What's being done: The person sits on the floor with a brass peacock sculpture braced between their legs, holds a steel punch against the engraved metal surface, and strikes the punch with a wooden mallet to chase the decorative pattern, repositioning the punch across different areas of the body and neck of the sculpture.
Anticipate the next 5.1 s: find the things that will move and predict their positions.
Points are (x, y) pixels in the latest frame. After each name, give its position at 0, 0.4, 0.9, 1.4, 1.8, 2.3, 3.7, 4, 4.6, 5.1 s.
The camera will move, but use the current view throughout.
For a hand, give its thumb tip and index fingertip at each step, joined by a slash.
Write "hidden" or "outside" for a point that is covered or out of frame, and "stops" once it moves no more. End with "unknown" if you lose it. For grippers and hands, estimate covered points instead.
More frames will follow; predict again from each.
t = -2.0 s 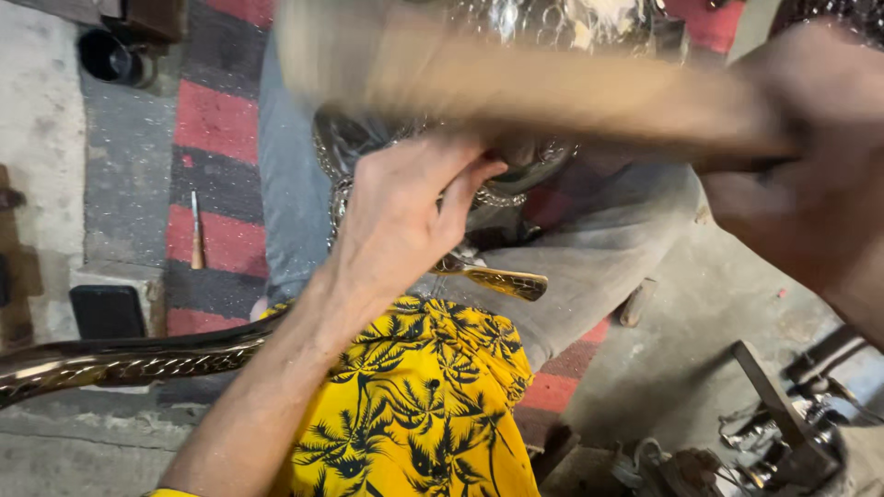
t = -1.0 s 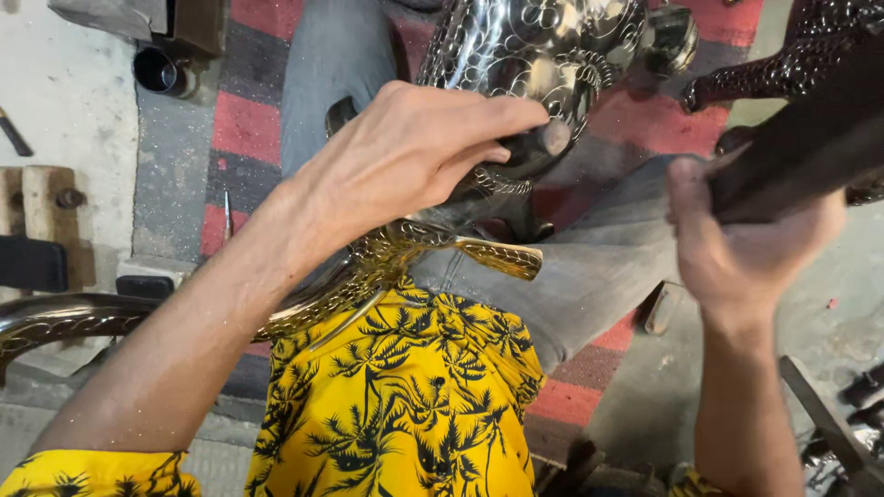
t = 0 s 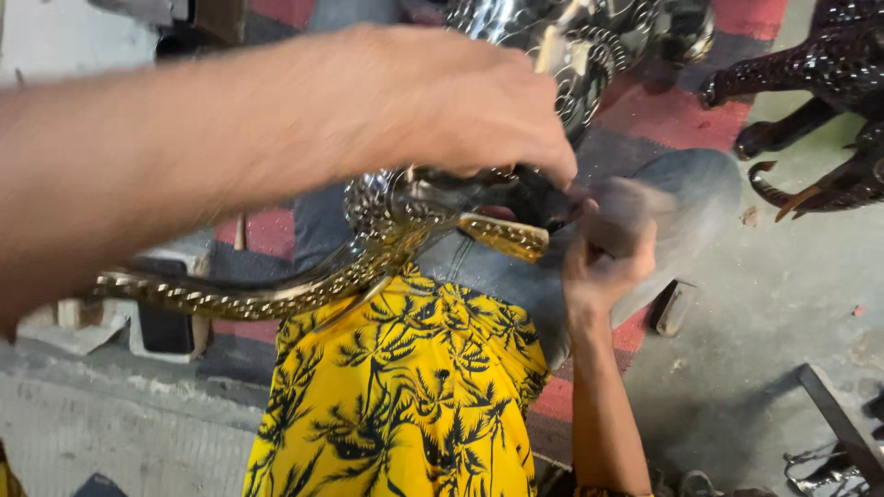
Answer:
steel punch with red band: (550, 191) outside outside outside outside outside outside outside outside outside
flat wooden mallet stick: (617, 218) (705, 48) outside outside outside outside outside outside outside (737, 14)
left hand: (515, 144)/(580, 174) outside outside outside outside outside outside outside outside outside
right hand: (596, 207)/(613, 212) (614, 151)/(633, 148) outside outside outside outside outside outside (613, 48)/(631, 49) (609, 50)/(631, 46)

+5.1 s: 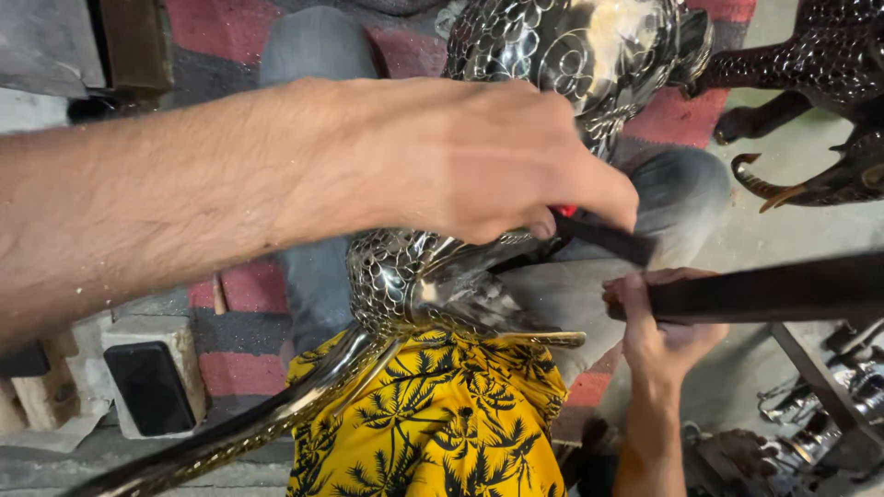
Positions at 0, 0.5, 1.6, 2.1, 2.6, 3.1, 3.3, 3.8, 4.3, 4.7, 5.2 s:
steel punch with red band: (602, 235) (626, 277) (741, 326) outside (654, 227) (651, 219) (661, 242) (841, 287) (780, 315) (770, 354) (776, 312)
flat wooden mallet stick: (767, 293) (820, 401) (799, 304) (870, 228) outside outside (782, 200) outside (785, 265) (770, 350) (788, 325)
left hand: (537, 217)/(627, 217) (557, 203)/(629, 244) (660, 220)/(743, 245) (652, 483)/(703, 458) (660, 257)/(659, 212) (663, 251)/(657, 218) (669, 257)/(661, 231) (759, 317)/(852, 280) (713, 302)/(809, 299) (690, 311)/(793, 344) (696, 304)/(781, 309)
right hand: (638, 281)/(660, 286) (670, 293)/(718, 308) (682, 308)/(709, 309) (718, 283)/(742, 289) outside outside outside outside (777, 301)/(806, 311) (688, 309)/(692, 320) (666, 295)/(683, 306)

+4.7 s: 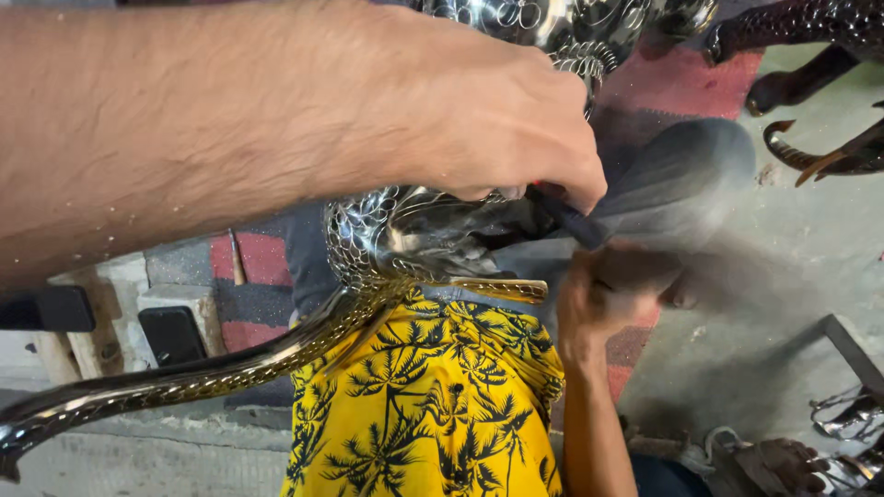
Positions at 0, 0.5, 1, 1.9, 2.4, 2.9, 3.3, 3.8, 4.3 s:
steel punch with red band: (566, 215) (587, 187) (585, 191) (530, 118) (491, 66) (496, 125) (516, 126) (599, 161) (602, 201)
flat wooden mallet stick: (677, 276) (697, 252) (729, 295) (672, 208) (832, 104) (699, 68) (569, 52) (731, 141) (655, 206)
left hand: (497, 180)/(586, 205) (522, 184)/(592, 184) (520, 174)/(591, 179) (553, 152)/(619, 147) (495, 118)/(485, 41) (501, 153)/(497, 103) (512, 160)/(509, 118) (554, 182)/(600, 132) (536, 187)/(613, 181)
right hand: (602, 240)/(608, 252) (587, 232)/(603, 242) (596, 238)/(616, 251) (585, 237)/(608, 241) (662, 182)/(700, 179) (713, 138)/(780, 62) (759, 163)/(773, 78) (732, 170)/(777, 160) (614, 218)/(635, 230)

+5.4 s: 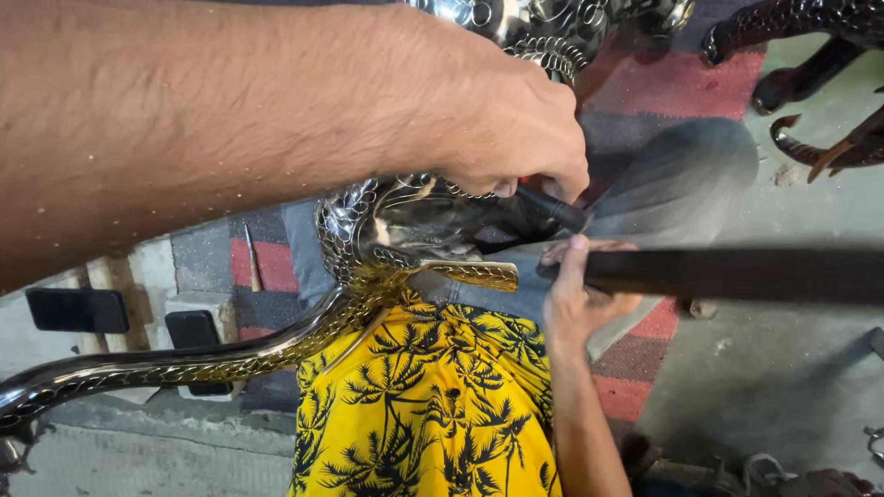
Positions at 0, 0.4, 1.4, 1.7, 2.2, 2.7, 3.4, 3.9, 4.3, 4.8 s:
steel punch with red band: (550, 207) (550, 207) (459, 148) (489, 161) (538, 184) (540, 211) (517, 236) (465, 102) (434, 169) (434, 177)
flat wooden mallet stick: (739, 273) (673, 241) (738, 113) (532, 132) (670, 137) (671, 246) (628, 261) (726, 205) (726, 122) (785, 143)
left hand: (496, 184)/(551, 204) (499, 185)/(571, 198) (464, 176)/(455, 132) (470, 183)/(468, 144) (494, 196)/(540, 163) (475, 193)/(557, 198) (472, 208)/(505, 228) (470, 145)/(505, 80) (438, 185)/(435, 150) (445, 197)/(439, 169)
right hand: (572, 235)/(585, 243) (562, 240)/(572, 247) (682, 190)/(746, 147) (684, 198)/(724, 149) (641, 204)/(677, 206) (575, 238)/(587, 246) (541, 231)/(562, 237) (605, 225)/(621, 228) (630, 214)/(667, 209) (691, 207)/(754, 148)

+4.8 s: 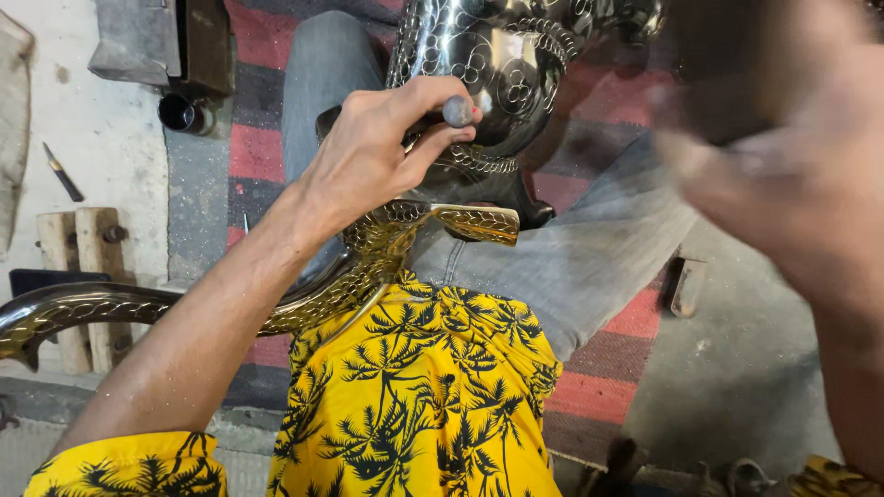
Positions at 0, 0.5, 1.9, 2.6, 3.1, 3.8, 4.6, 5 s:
steel punch with red band: (456, 113) hidden (533, 176) (476, 61) (469, 110) (448, 126) (476, 135) (492, 141)
flat wooden mallet stick: (732, 62) (537, 90) (633, 211) (713, 120) (700, 74) (528, 82) (498, 110) (767, 119)
left hand: (463, 135)/(462, 101) (468, 137)/(472, 113) (477, 156)/(536, 170) (478, 103)/(485, 47) (457, 132)/(469, 93) (454, 146)/(452, 119) (448, 148)/(461, 118) (460, 150)/(497, 135)
right hand: (666, 126)/(710, 67) (657, 144)/(691, 105) (562, 203)/(576, 214) (580, 187)/(603, 183) (630, 138)/(684, 124) (656, 159)/(665, 133) (622, 165)/(637, 141) (618, 157)/(650, 155)

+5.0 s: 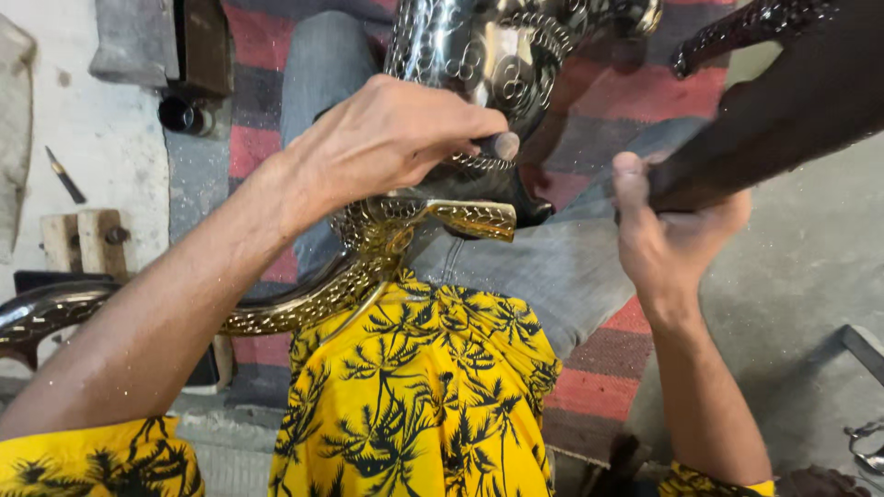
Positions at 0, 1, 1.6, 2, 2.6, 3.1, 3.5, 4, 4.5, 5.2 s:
steel punch with red band: (495, 144) (519, 163) (531, 177) (524, 185) (496, 68) (504, 117) (465, 110) (462, 120) (486, 100) hidden
flat wooden mallet stick: (773, 121) (731, 230) (668, 204) (628, 214) (686, 116) (704, 98) (633, 70) (527, 41) (582, 34) (603, 123)
left hand: (462, 153)/(499, 138) (473, 151)/(516, 145) (480, 152)/(520, 163) (476, 162)/(500, 173) (488, 98)/(512, 40) (479, 134)/(510, 103) (459, 133)/(459, 96) (444, 138)/(446, 113) (474, 126)/(480, 87) (493, 123)/(551, 107)
right hand: (622, 159)/(654, 157) (598, 203)/(617, 211) (560, 186)/(576, 191) (549, 189)/(558, 199) (575, 203)/(594, 198) (626, 169)/(648, 159) (609, 136)/(652, 94) (609, 114)/(639, 50) (634, 114)/(645, 69) (592, 174)/(611, 173)

